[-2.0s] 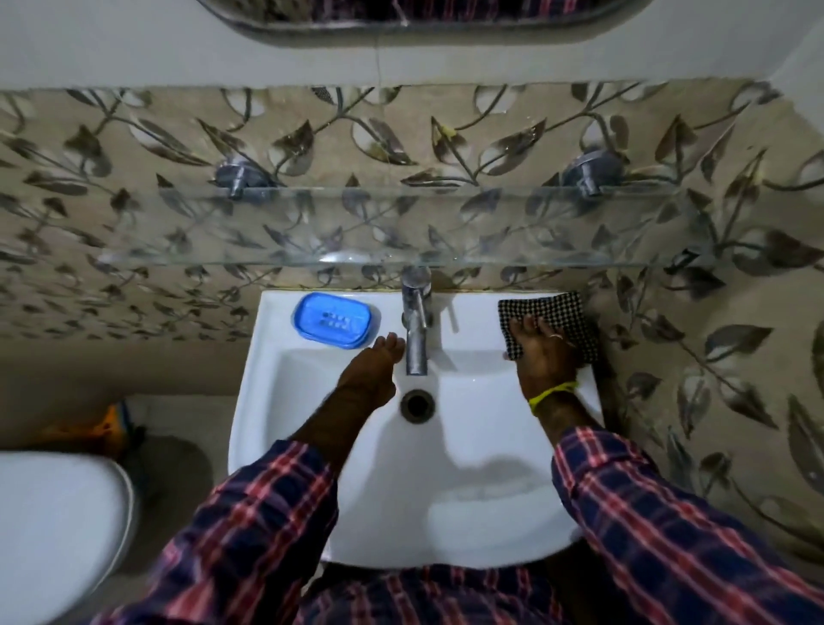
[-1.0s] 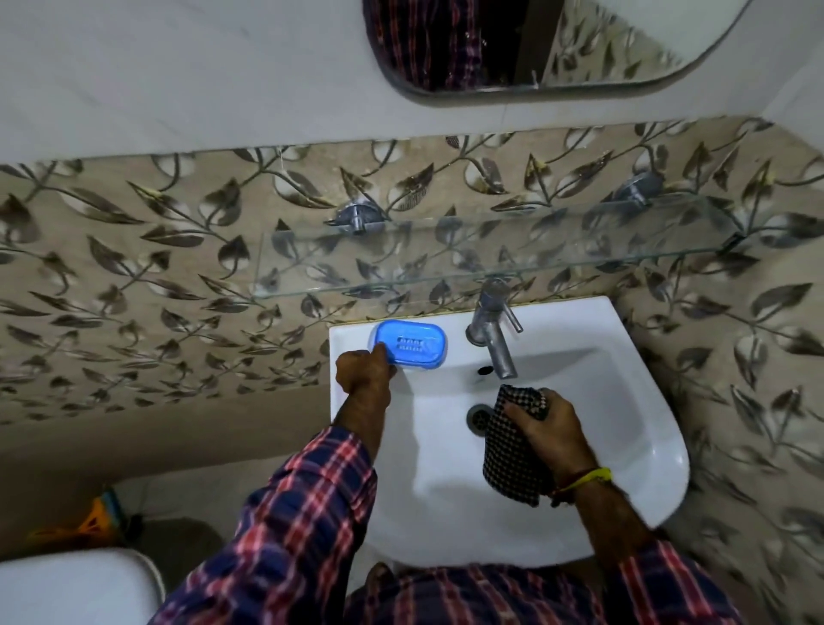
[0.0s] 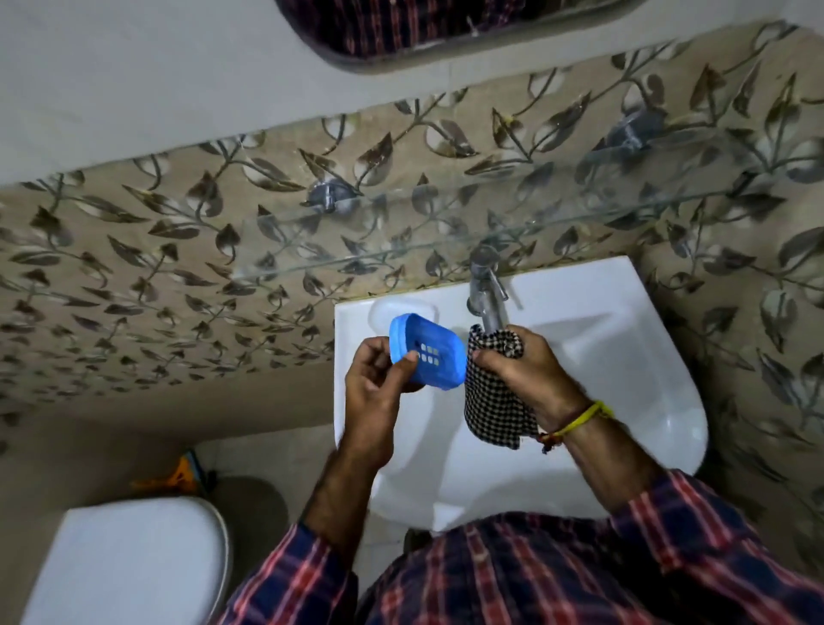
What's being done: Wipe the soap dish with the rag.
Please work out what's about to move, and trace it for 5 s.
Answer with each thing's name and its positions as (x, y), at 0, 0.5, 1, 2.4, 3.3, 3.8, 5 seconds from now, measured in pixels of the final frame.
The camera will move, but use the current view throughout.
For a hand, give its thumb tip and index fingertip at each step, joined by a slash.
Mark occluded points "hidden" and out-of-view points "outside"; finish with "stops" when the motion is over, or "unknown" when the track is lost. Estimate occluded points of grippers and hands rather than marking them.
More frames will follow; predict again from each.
blue plastic soap dish: (429, 352) (387, 391) (411, 373) (455, 362) (454, 352) (452, 345) (440, 328)
black and white checkered rag: (497, 389) (490, 400) (525, 357) (477, 339) (461, 339) (459, 359) (468, 343)
left hand: (415, 355)/(402, 353) (330, 354)/(386, 346) (400, 332)/(436, 327) (433, 313)/(471, 300) (425, 304)/(466, 294) (422, 295)/(463, 289) (402, 274)/(452, 268)
right hand: (472, 354)/(475, 346) (473, 364)/(477, 361) (521, 325)/(515, 317) (445, 323)/(445, 307) (445, 341)/(446, 341) (449, 367)/(442, 359) (465, 360)/(461, 350)

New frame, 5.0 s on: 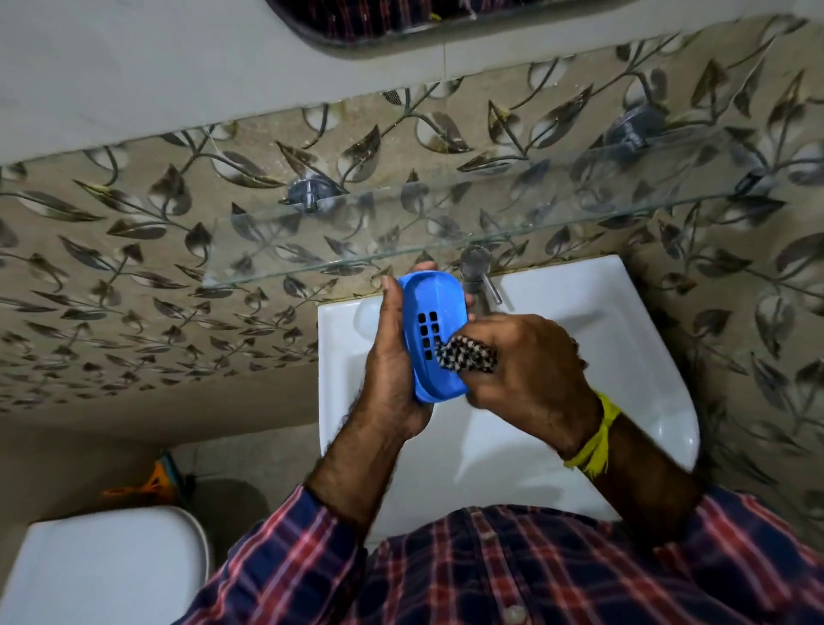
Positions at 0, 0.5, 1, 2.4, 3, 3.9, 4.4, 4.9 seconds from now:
blue plastic soap dish: (434, 336) (438, 337) (435, 344) (438, 347) (449, 359) (445, 353) (434, 350) (434, 341)
black and white checkered rag: (466, 356) (454, 380) (459, 342) (446, 330) (479, 316) (460, 315) (460, 342) (457, 377)
left hand: (395, 281)/(447, 272) (407, 279)/(453, 277) (398, 284)/(447, 282) (415, 294)/(459, 284) (409, 302)/(454, 292) (412, 299)/(447, 290) (404, 294)/(438, 285) (411, 281)/(438, 276)
right hand: (463, 373)/(459, 362) (474, 375)/(460, 370) (462, 362)/(467, 353) (449, 324)/(444, 308) (470, 322)/(481, 317) (454, 318)/(454, 312) (452, 344)/(462, 345) (463, 381)/(451, 370)

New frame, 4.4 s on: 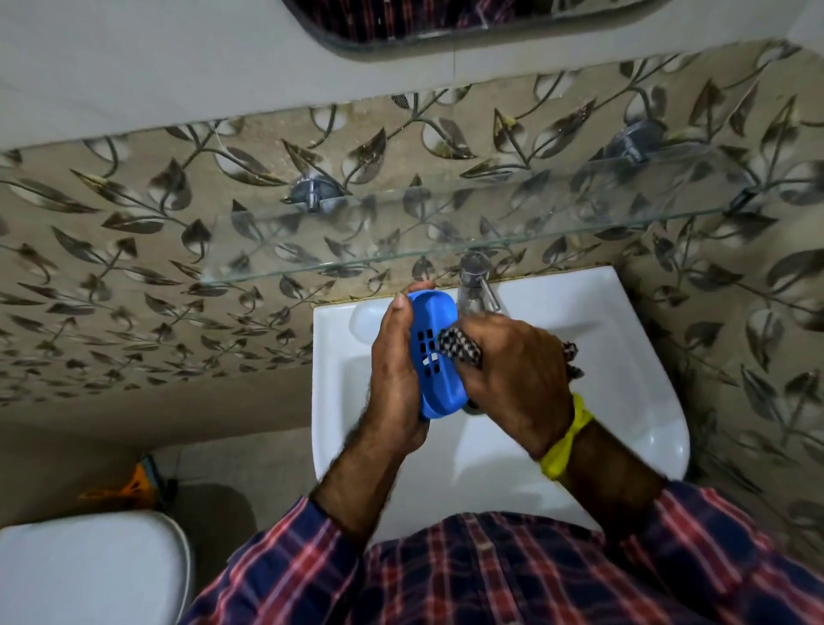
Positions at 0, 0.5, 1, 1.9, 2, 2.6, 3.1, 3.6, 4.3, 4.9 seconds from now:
blue plastic soap dish: (435, 354) (435, 345) (440, 357) (440, 358) (440, 354) (434, 343) (430, 333) (422, 335) (459, 349) (456, 360)
black and white checkered rag: (461, 347) (457, 382) (493, 414) (477, 373) (477, 373) (476, 388) (475, 404) (462, 383) (503, 384) (503, 383)
left hand: (408, 296)/(441, 290) (416, 284)/(441, 281) (420, 296)/(446, 293) (436, 303)/(456, 295) (433, 295)/(455, 287) (425, 285)/(451, 282) (417, 278)/(443, 276) (403, 266)/(441, 273) (477, 383)/(452, 300) (473, 370)/(444, 303)
right hand: (453, 349)/(463, 350) (463, 386)/(451, 374) (447, 414)/(440, 402) (444, 322)/(441, 302) (443, 327)/(439, 307) (433, 358)/(431, 341) (427, 380)/(429, 365) (414, 378)/(427, 370) (476, 324)/(449, 325) (471, 327)/(441, 327)

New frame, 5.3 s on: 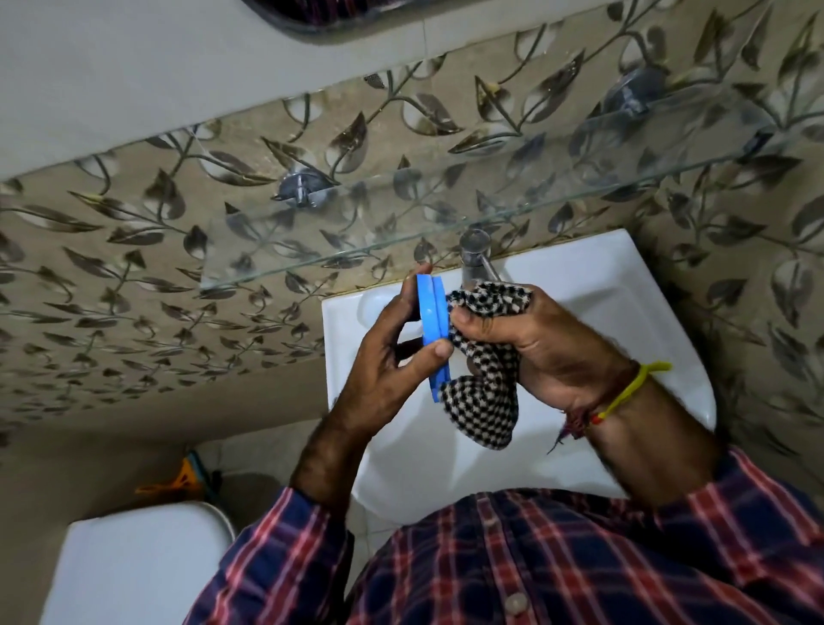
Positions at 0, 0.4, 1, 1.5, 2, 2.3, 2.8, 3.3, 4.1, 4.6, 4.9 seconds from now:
blue plastic soap dish: (435, 335) (445, 339) (426, 319) (433, 330) (420, 323) (438, 346) (427, 344) (416, 337) (426, 323) (409, 328) (403, 298)
black and white checkered rag: (485, 366) (488, 373) (483, 363) (483, 379) (484, 353) (493, 299) (471, 302) (458, 353) (452, 312) (457, 353) (453, 408)
left hand: (445, 337)/(425, 284) (457, 330)/(433, 292) (424, 281)/(452, 293) (415, 286)/(453, 298) (395, 280)/(429, 292) (460, 327)/(433, 284) (449, 313)/(423, 281) (398, 279)/(406, 275) (385, 268)/(402, 272) (368, 275)/(391, 284) (344, 257)/(373, 268)
right hand: (454, 314)/(435, 307) (458, 325)/(435, 319) (437, 341)/(436, 320) (492, 385)/(449, 384) (490, 343)/(449, 345) (496, 311)/(455, 268) (473, 307)/(434, 286) (477, 344)/(431, 320) (452, 311)/(420, 292) (467, 353)/(418, 332) (463, 393)/(429, 386)

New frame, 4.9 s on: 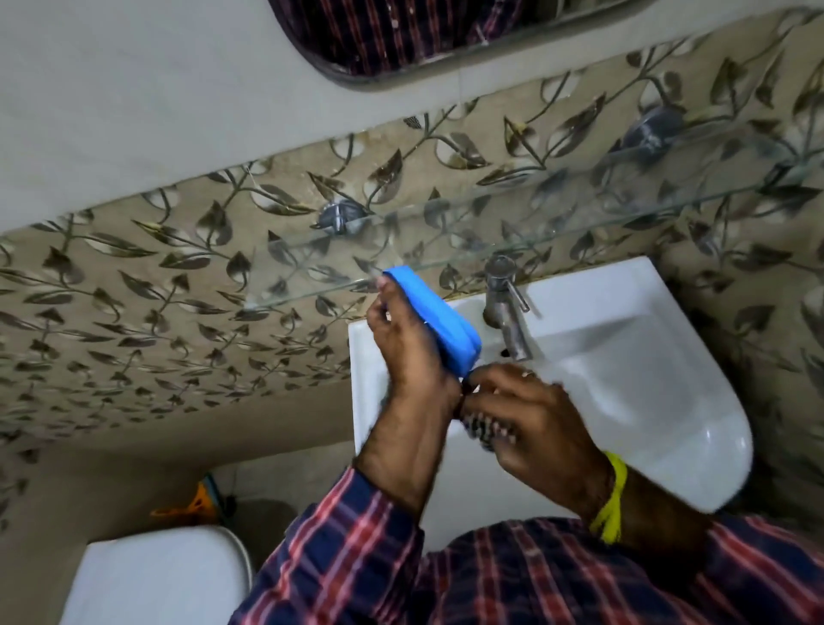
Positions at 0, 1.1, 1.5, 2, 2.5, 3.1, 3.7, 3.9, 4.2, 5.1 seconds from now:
blue plastic soap dish: (435, 320) (461, 356) (462, 366) (462, 380) (449, 363) (443, 357) (413, 339) (416, 347) (436, 338) (459, 353)
black and white checkered rag: (487, 427) (509, 344) (492, 351) (497, 355) (519, 377) (513, 385) (501, 387) (498, 394) (502, 359) (530, 341)
left hand: (381, 280)/(406, 290) (449, 325)/(451, 326) (455, 336)/(459, 337) (446, 345)/(456, 345) (422, 331)/(440, 332) (405, 327)/(432, 313) (379, 313)/(407, 312) (389, 326)/(426, 327) (419, 326)/(417, 316) (455, 318)/(452, 318)
right hand: (496, 411)/(462, 404) (491, 333)/(465, 312) (503, 337)/(451, 326) (502, 341)/(461, 333) (529, 353)/(484, 336) (515, 372)/(477, 336) (501, 370)/(464, 347) (479, 374)/(460, 345) (489, 345)/(473, 314) (509, 333)/(502, 297)

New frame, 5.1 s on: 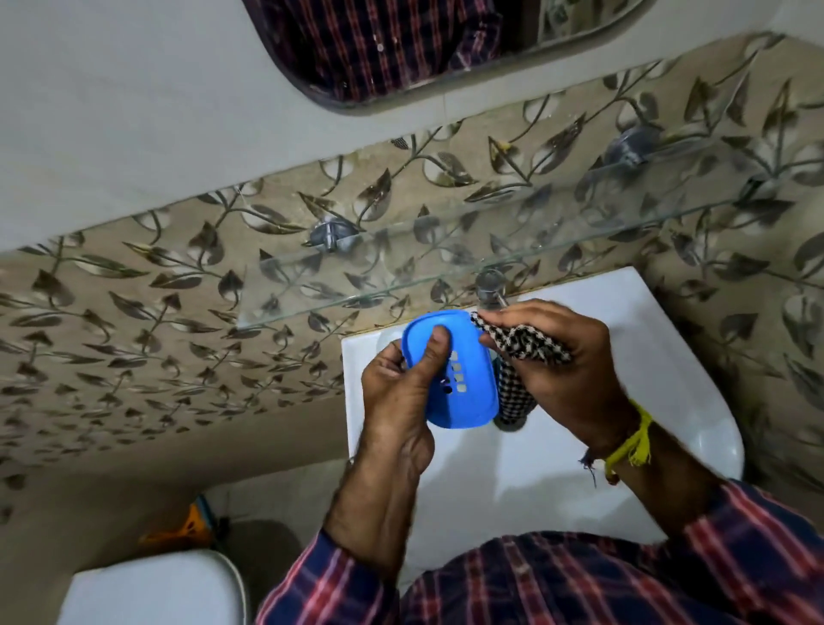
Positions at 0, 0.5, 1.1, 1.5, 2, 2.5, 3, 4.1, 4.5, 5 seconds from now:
blue plastic soap dish: (451, 369) (456, 370) (460, 394) (440, 379) (432, 368) (424, 368) (431, 374) (449, 399) (452, 397) (434, 381)
black and white checkered rag: (520, 354) (478, 352) (460, 368) (451, 390) (461, 426) (472, 406) (464, 377) (463, 368) (466, 347) (474, 372)
left hand: (446, 333)/(443, 333) (438, 337)/(441, 323) (405, 330)/(466, 331) (385, 327)/(445, 320) (374, 319)/(436, 316) (365, 320)/(427, 314) (365, 324)/(431, 317) (390, 342)/(444, 334) (402, 337)/(448, 333) (379, 327)/(426, 321)
right hand: (499, 347)/(491, 313) (477, 355)/(455, 328) (463, 368)/(436, 346) (459, 391)/(426, 376) (468, 412)/(436, 408) (484, 402)/(446, 394) (476, 373)/(441, 366) (474, 374)/(451, 350) (467, 357)/(464, 341) (480, 381)/(467, 369)

